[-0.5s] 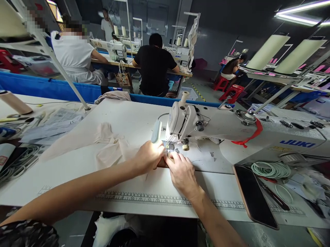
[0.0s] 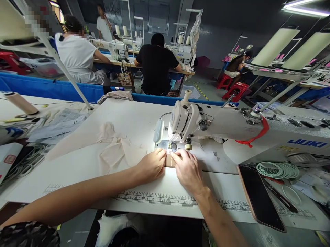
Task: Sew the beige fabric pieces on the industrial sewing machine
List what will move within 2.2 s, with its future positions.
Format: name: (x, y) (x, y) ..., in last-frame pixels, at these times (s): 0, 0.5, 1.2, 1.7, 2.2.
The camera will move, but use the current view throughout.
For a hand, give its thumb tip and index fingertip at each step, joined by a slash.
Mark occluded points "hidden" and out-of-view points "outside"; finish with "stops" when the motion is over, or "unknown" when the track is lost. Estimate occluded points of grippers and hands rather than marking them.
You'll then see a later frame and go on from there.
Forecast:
brown rectangular guide card: (174, 161) (176, 161) (177, 161) (177, 161) (166, 159)
left hand: (164, 164)/(166, 159) (166, 159)/(165, 158) (166, 159)/(164, 159) (166, 156)/(166, 154) unknown
right hand: (179, 161)/(170, 155) (184, 160)/(175, 154) (182, 143)/(182, 152) (181, 143)/(183, 154) (172, 157)/(171, 155)

